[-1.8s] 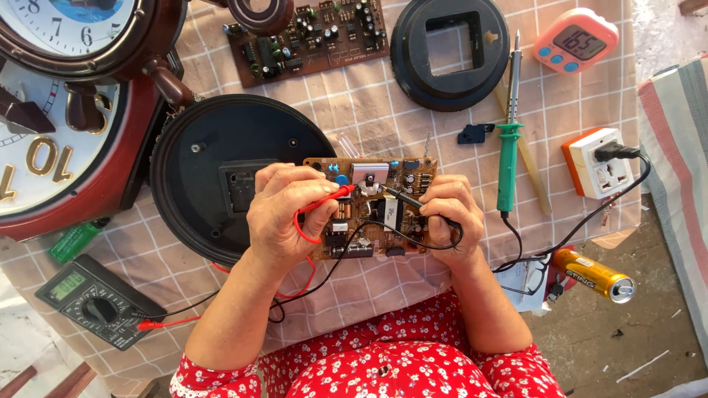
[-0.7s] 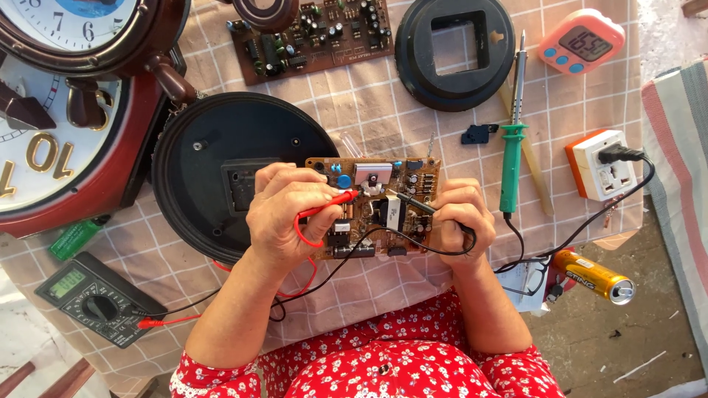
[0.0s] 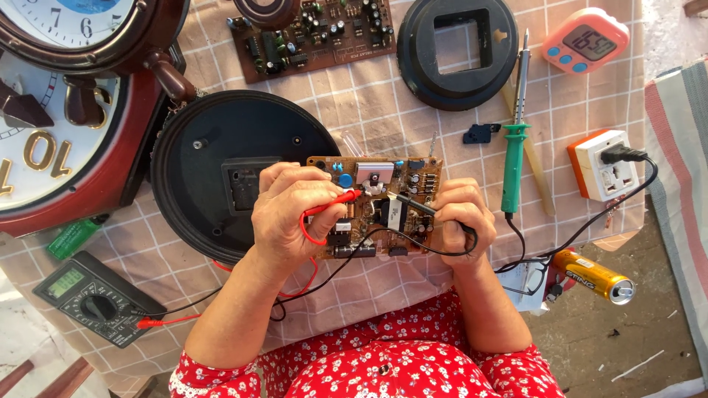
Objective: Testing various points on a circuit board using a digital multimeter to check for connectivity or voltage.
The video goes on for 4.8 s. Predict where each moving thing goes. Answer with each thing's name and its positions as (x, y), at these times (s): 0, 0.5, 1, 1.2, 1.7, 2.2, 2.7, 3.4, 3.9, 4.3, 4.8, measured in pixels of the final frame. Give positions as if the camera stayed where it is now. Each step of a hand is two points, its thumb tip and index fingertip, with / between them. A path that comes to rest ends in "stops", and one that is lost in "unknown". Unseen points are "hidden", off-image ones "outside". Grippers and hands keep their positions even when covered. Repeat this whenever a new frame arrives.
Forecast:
red multimeter probe: (337, 200) (338, 200) (339, 208) (340, 208) (348, 208) stops
black multimeter probe: (424, 208) (425, 207) (452, 217) (454, 217) (445, 214) (450, 214) (442, 218) (456, 220) (461, 223) (448, 221) (443, 222)
left hand: (346, 210)/(337, 198) (346, 210)/(335, 200) (350, 215)/(340, 206) (349, 216)/(342, 208) (357, 217)/(349, 207) (359, 218)/(351, 209) (359, 219)/(351, 211) (356, 223)/(349, 214) (362, 221)/(355, 214) stops
right hand: (449, 221)/(437, 219) (449, 220)/(435, 216) (481, 225)/(466, 224) (489, 238)/(471, 227) (470, 230)/(456, 223) (476, 230)/(461, 224) (458, 246)/(452, 234) (493, 239)/(473, 232) (505, 238)/(483, 238) (477, 231)/(461, 230) (472, 232)/(456, 231)

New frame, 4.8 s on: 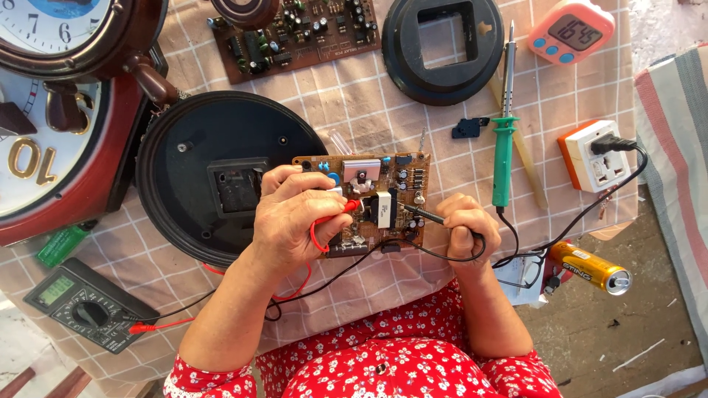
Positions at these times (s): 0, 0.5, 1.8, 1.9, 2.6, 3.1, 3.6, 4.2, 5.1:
red multimeter probe: (337, 211) (336, 213) (338, 215) (340, 215) (349, 230) (351, 238) (346, 247) (340, 245) (360, 256)
black multimeter probe: (433, 218) (436, 219) (428, 217) (428, 216) (437, 229) (447, 225) (442, 223) (440, 226) (457, 242)
left hand: (350, 219)/(343, 211) (347, 220)/(340, 214) (352, 220)/(344, 215) (354, 221)/(345, 215) (365, 231)/(351, 225) (359, 238)/(349, 234) (359, 248)/(350, 235) (354, 245)/(343, 241) (363, 259)/(359, 248)
right hand: (461, 227)/(446, 227) (468, 229)/(451, 228) (455, 222)/(441, 222) (456, 222)/(440, 223) (452, 233)/(441, 227) (457, 221)/(444, 221) (450, 215)/(439, 216) (458, 220)/(444, 220) (465, 239)/(454, 239)

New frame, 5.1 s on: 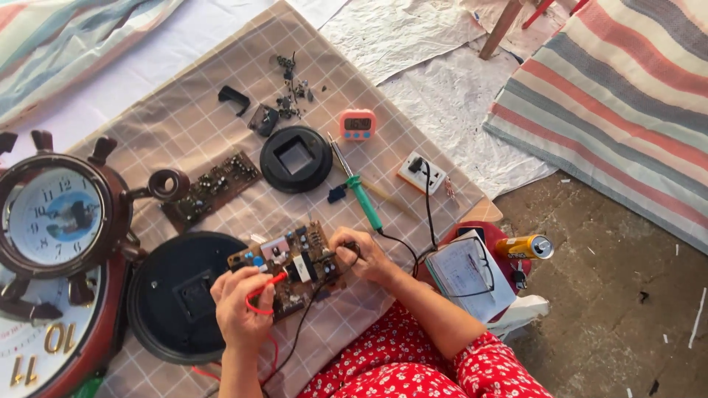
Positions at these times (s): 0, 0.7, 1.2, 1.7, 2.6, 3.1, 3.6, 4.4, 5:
red multimeter probe: (269, 284) (256, 276) (256, 274) (254, 274) (258, 275) (257, 276) (259, 273) stops
black multimeter probe: (335, 252) (340, 249) (326, 254) (327, 254) (326, 252) (340, 249) (345, 248) (343, 248) (351, 253)
right hand: (336, 247)/(334, 251) (351, 241)/(353, 249) (337, 246)/(339, 252) (336, 246)/(339, 253) (335, 246)/(338, 252) (355, 240)/(355, 247) (362, 239)/(362, 246) (354, 239)/(356, 247) (364, 246)/(368, 252)

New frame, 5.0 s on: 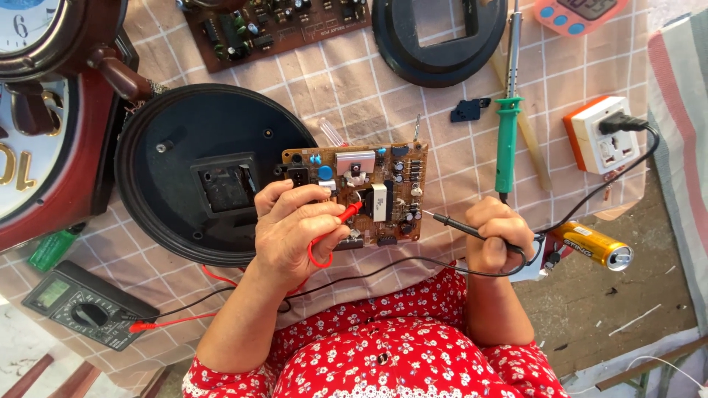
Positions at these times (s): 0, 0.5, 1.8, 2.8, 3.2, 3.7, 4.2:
red multimeter probe: (343, 218) (336, 224) (338, 226) (341, 227) (341, 225) (337, 236) (344, 233)
black multimeter probe: (461, 227) (449, 220) (449, 217) (459, 223) (449, 220) (449, 219) (459, 225)
left hand: (347, 232)/(340, 224) (343, 238)/(337, 230) (348, 235)/(340, 231) (349, 236)/(343, 230) (348, 235)/(342, 230) (343, 248)/(335, 243) (351, 246)/(344, 243)
right hand: (494, 237)/(483, 235) (480, 225)/(468, 226) (480, 222)/(464, 221) (495, 230)/(477, 230) (479, 225)/(463, 225) (480, 224)/(463, 223) (497, 231)/(477, 230)

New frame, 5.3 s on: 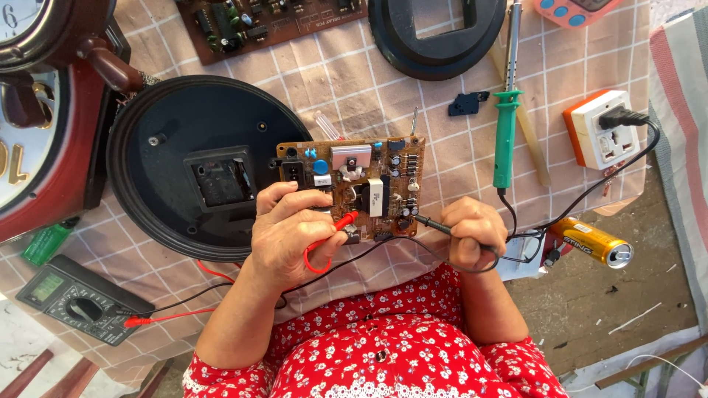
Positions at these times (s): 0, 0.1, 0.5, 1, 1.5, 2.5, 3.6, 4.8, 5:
red multimeter probe: (337, 227) (338, 226) (338, 227) (331, 232) (331, 231) (349, 230) (348, 239) (358, 266) (370, 275)
black multimeter probe: (439, 227) (435, 231) (433, 230) (442, 228) (441, 227) (441, 227) (441, 226) (453, 246) (452, 250)
left hand: (346, 237)/(337, 235) (345, 236)/(336, 234) (344, 236)/(335, 234) (339, 243)/(328, 241) (339, 238)/(327, 238) (355, 241)/(347, 238) (352, 251)/(344, 248) (368, 270)/(354, 273) (379, 280)/(364, 282)
right hand: (467, 240)/(452, 236) (459, 245)/(445, 241) (457, 243)/(445, 239) (471, 238)/(453, 234) (468, 233)/(452, 233) (466, 232)/(452, 233) (470, 228)/(455, 231) (474, 253)/(456, 246) (476, 255)/(457, 248)

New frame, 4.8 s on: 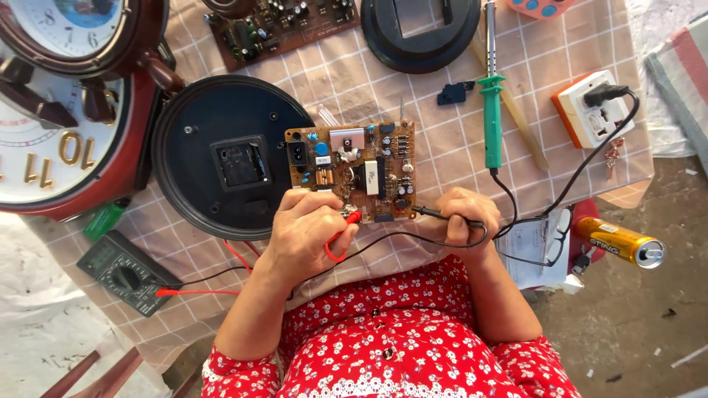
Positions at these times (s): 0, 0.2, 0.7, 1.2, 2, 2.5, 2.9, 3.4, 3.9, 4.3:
red multimeter probe: (345, 223) (356, 231) (361, 263) (354, 255) (286, 236) (277, 227) (275, 218) (281, 207) (276, 211) (271, 203)
black multimeter probe: (438, 213) (438, 217) (440, 227) (433, 235) (414, 226) (415, 199) (421, 196) (425, 192) (426, 194) (437, 191)
left hand: (353, 225)/(343, 232) (363, 234)/(351, 239) (372, 270)/(362, 268) (362, 261)/(350, 258) (287, 249)/(280, 251) (278, 239)/(274, 241) (279, 227)/(274, 234) (289, 209)/(284, 209) (280, 215)/(283, 211) (269, 213)/(273, 209)
right hand: (456, 216)/(443, 216) (457, 217)/(445, 218) (458, 228)/(444, 227) (446, 234)/(433, 236) (432, 237)/(427, 233) (434, 209)/(433, 209) (446, 203)/(438, 203) (448, 199)/(440, 196) (451, 198)/(440, 198) (473, 201)/(460, 196)

